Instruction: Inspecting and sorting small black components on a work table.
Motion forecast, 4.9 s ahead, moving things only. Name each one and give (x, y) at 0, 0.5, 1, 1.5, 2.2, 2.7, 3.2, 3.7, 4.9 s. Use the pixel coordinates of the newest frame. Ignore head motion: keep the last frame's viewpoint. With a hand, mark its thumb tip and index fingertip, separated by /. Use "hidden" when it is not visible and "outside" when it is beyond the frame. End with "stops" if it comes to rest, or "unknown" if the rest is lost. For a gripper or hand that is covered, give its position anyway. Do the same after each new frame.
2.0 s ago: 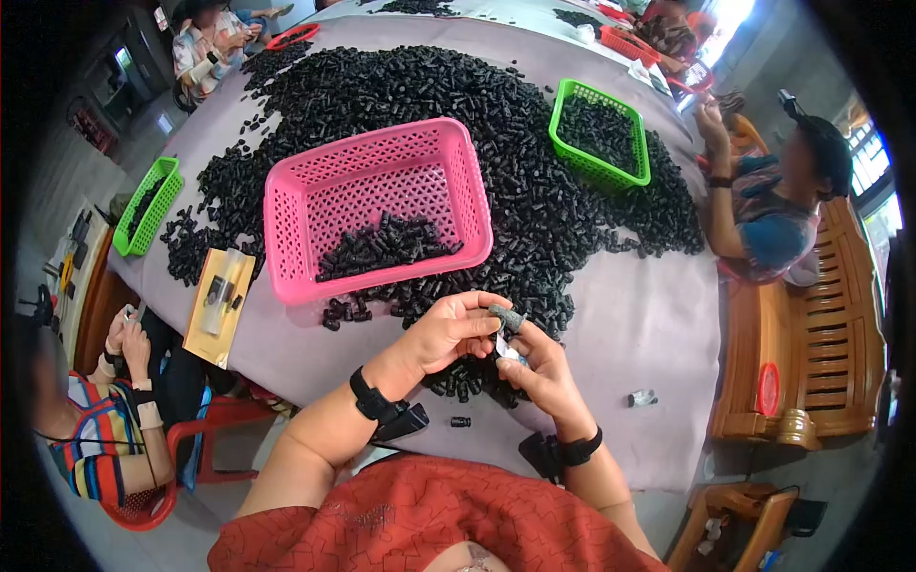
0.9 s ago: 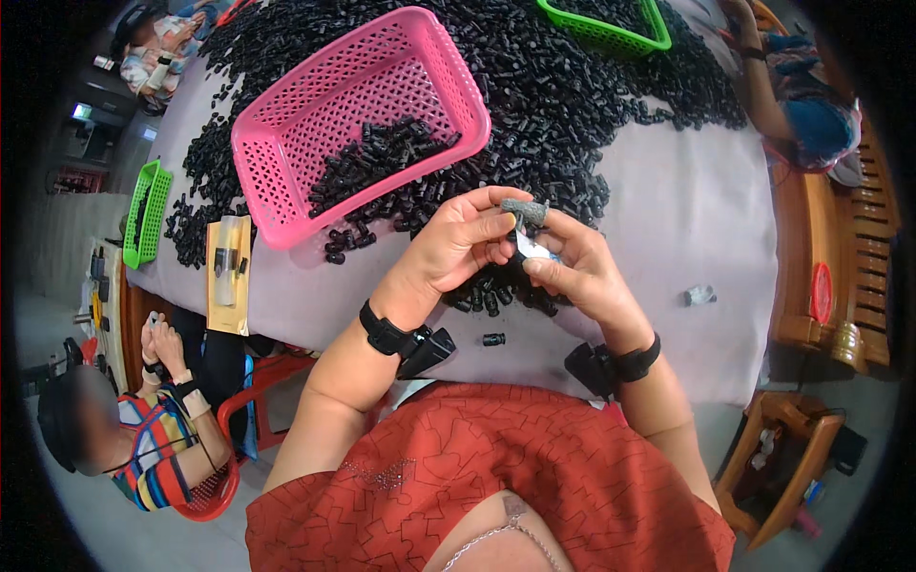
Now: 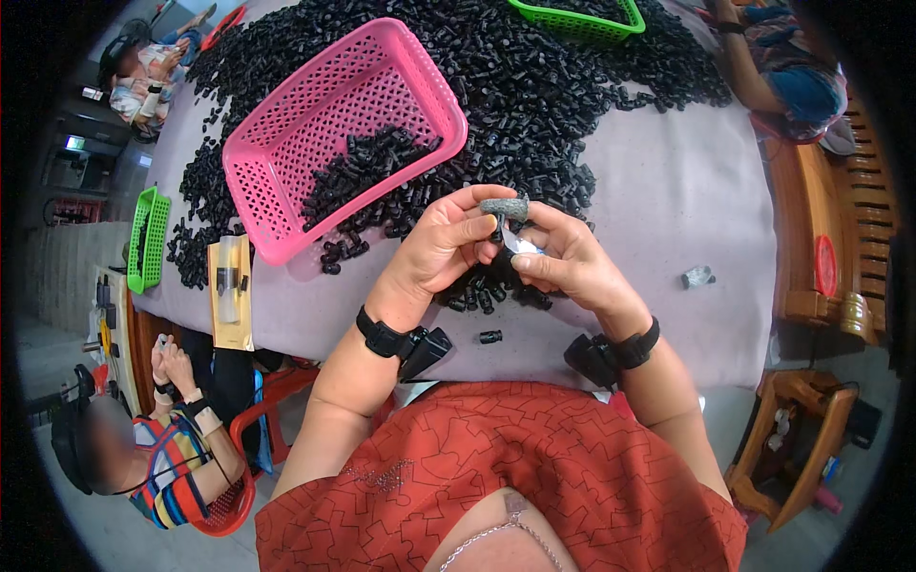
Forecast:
small trimming knife with blue handle: (521, 245) (527, 237) (521, 246) (521, 248) (524, 241) (547, 220) (528, 278) (515, 290) (486, 310)
small black cylindrical component: (491, 337) (491, 337) (491, 337) (491, 337) (491, 337) (491, 337) (499, 328) (475, 279) (459, 294)
left hand: (490, 214)/(509, 190) (496, 224)/(516, 196) (496, 222)/(514, 194) (496, 221)/(512, 191) (501, 228)/(513, 199) (367, 154)/(349, 116) (496, 335)/(496, 318) (458, 281)/(472, 263) (440, 281)/(458, 281)
right hand: (515, 260)/(498, 218) (518, 250)/(500, 212) (514, 260)/(495, 217) (515, 266)/(496, 211) (516, 254)/(497, 219) (539, 225)/(522, 201) (523, 298)/(509, 272) (513, 307)/(495, 250) (482, 333)/(455, 274)

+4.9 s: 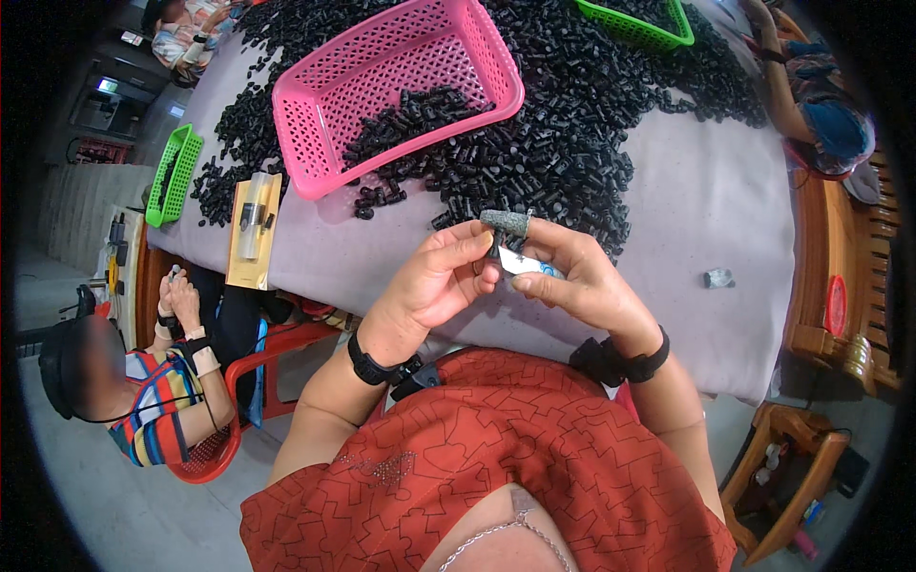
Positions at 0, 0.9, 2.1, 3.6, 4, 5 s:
small black cylindrical component: (495, 247) (494, 251) (495, 253) (491, 235) (482, 226) (491, 249)
left hand: (478, 232)/(496, 236) (478, 234)/(498, 235) (483, 242)/(499, 235) (488, 245)/(485, 215) (471, 226)/(477, 213) (478, 231)/(497, 211)
right hand: (516, 284)/(496, 226) (512, 282)/(494, 228) (513, 278)/(496, 229) (515, 260)/(498, 227) (513, 275)/(497, 228) (506, 284)/(493, 250)

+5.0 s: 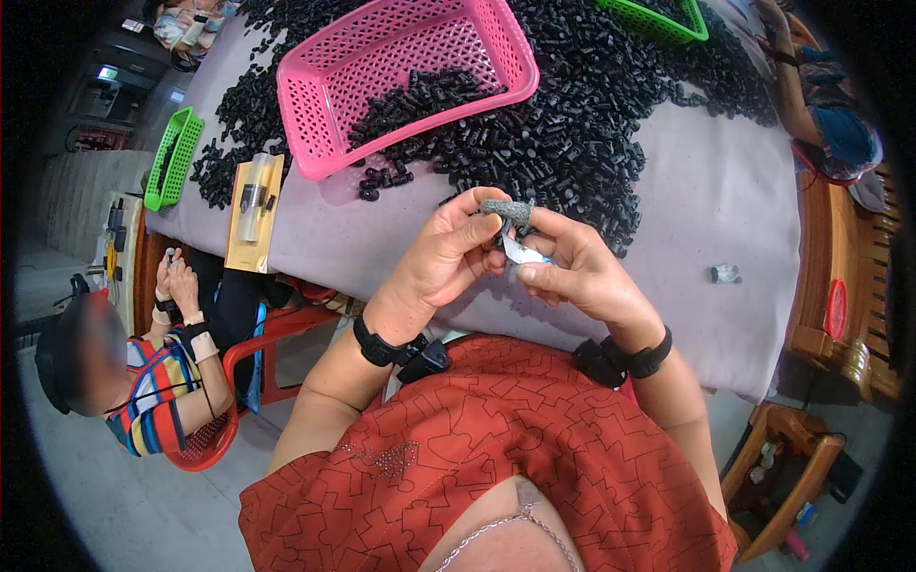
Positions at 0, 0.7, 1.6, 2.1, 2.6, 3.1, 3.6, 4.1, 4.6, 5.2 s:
small trimming knife with blue handle: (522, 253) (521, 255) (519, 254) (528, 238) (554, 215) (556, 218) (559, 220) (544, 243) (545, 276) (543, 298)
small black cylindrical component: (502, 233) (506, 231) (506, 231) (502, 231) (480, 197) (445, 119) hidden hidden hidden hidden
left hand: (489, 215)/(508, 194) (492, 217)/(504, 197) (491, 216)/(502, 197) (490, 217)/(505, 200) (464, 192)/(482, 172) (423, 120)/(443, 99) (399, 100)/(399, 78) (495, 215)/(503, 176) (528, 235)/(522, 225) (525, 249)/(528, 239)
right hand: (518, 269)/(503, 235) (517, 273)/(501, 229) (514, 272)/(499, 222) (522, 254)/(505, 225) (546, 222)/(531, 199) (548, 227)/(534, 204) (550, 227)/(538, 188) (531, 258)/(515, 203) (538, 297)/(512, 239) (533, 319)/(506, 257)

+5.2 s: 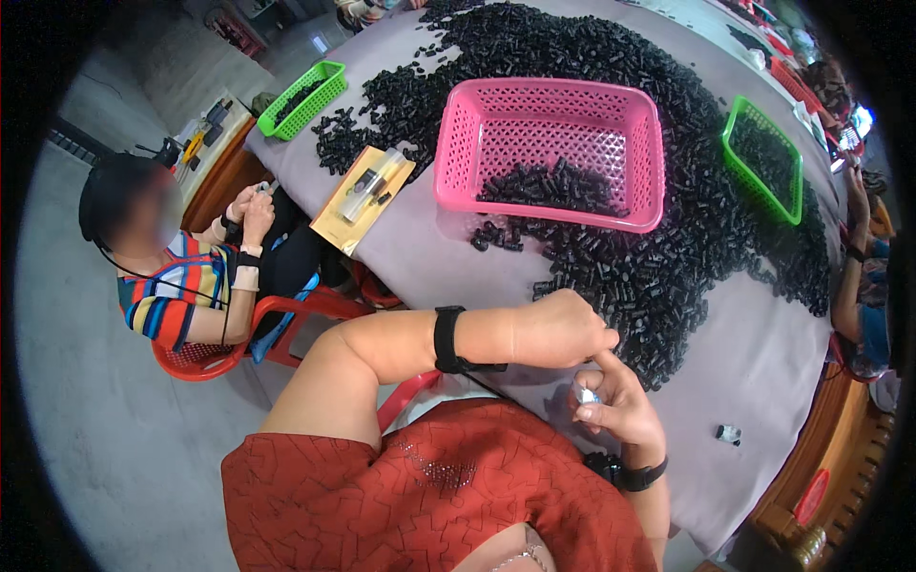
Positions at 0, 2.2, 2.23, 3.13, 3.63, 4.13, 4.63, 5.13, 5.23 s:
small trimming knife with blue handle: (587, 396) (608, 338) (608, 338) (595, 351) (605, 345) (593, 353) (603, 345) stops
small black cylindrical component: hidden (555, 296) (557, 294) (581, 326) (583, 331) stops
left hand: (584, 351)/(590, 343) (554, 296)/(554, 286) (556, 295)/(557, 287) (581, 308)/(594, 299) (578, 319)/(599, 312) stops
right hand: (572, 409)/(571, 351) (600, 346)/(598, 320) (600, 347)/(598, 320) (591, 358)/(590, 322) (596, 352)/(590, 330) (588, 361)/(586, 320) (594, 351)/(585, 336) (593, 352)/(585, 326) (602, 346)/(593, 325)

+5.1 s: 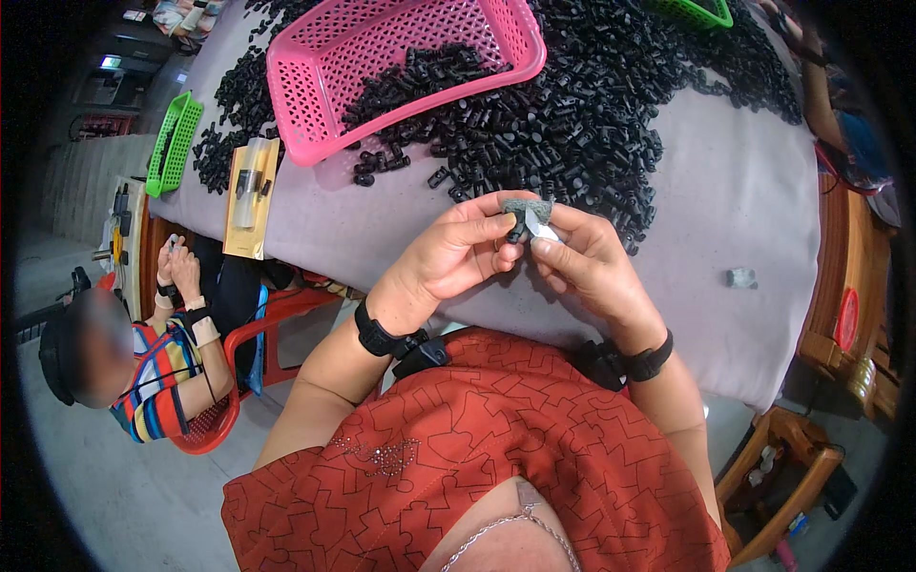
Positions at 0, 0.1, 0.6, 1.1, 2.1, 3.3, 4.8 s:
small trimming knife with blue handle: (541, 229) (547, 222) (564, 207) (561, 211) (556, 210) (557, 216) (527, 248)
small black cylindrical component: (517, 229) (515, 225) (417, 124) hidden hidden hidden hidden
small black cylindrical component: (438, 177) (438, 177) (438, 177) (438, 177) (495, 196) (515, 219) (511, 221)
left hand: (502, 213)/(531, 195) (500, 211)/(529, 194) (391, 120)/(411, 100) (388, 96)/(382, 71) (483, 200)/(493, 186) (515, 221)/(515, 207) (504, 204)/(529, 180)
right hand: (530, 243)/(512, 216) (539, 231)/(521, 211) (555, 212)/(540, 193) (553, 218)/(538, 197) (549, 216)/(536, 207) (542, 221)/(537, 208) (522, 260)/(506, 209)

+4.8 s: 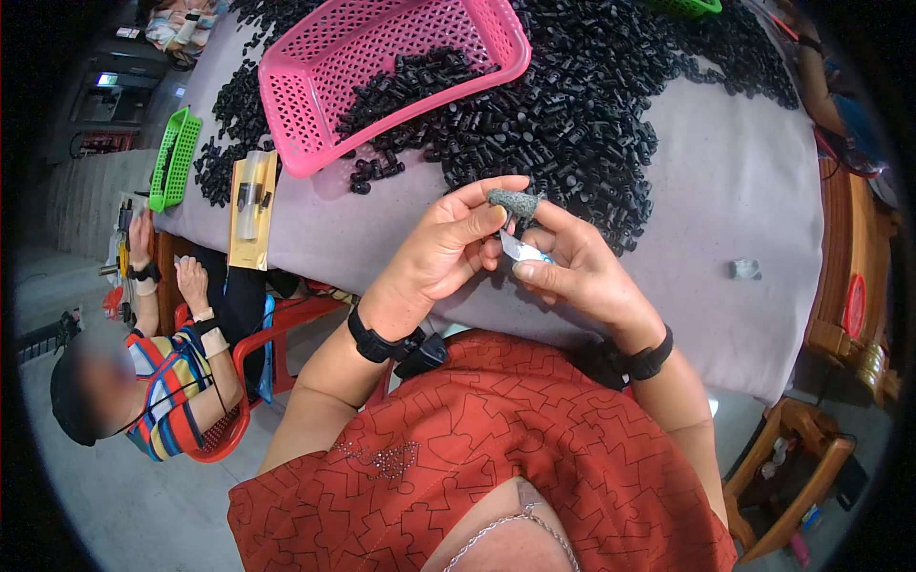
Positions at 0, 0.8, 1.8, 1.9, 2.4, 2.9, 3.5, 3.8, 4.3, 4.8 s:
small trimming knife with blue handle: (522, 250) (525, 246) (525, 249) (527, 249) (530, 240) (526, 250) (535, 232) (553, 214) (548, 215) (543, 221)
small black cylindrical component: (505, 223) (501, 224) (501, 225) (502, 227) (502, 228) (500, 227) (508, 229) (390, 93) hidden hidden
left hand: (496, 207)/(522, 181) (487, 212)/(516, 188) (489, 213)/(513, 187) (490, 215)/(514, 188) (493, 216)/(518, 190) (488, 214)/(517, 191) (494, 216)/(524, 193) (360, 112)/(381, 83) (449, 190)/(446, 174) (458, 216)/(451, 199)
right hand: (517, 263)/(500, 212) (520, 257)/(503, 216) (521, 257)/(503, 226) (521, 259)/(504, 225) (522, 252)/(503, 216) (520, 263)/(506, 229) (526, 241)/(507, 225) (546, 220)/(528, 201) (540, 221)/(526, 213) (532, 230)/(518, 214)

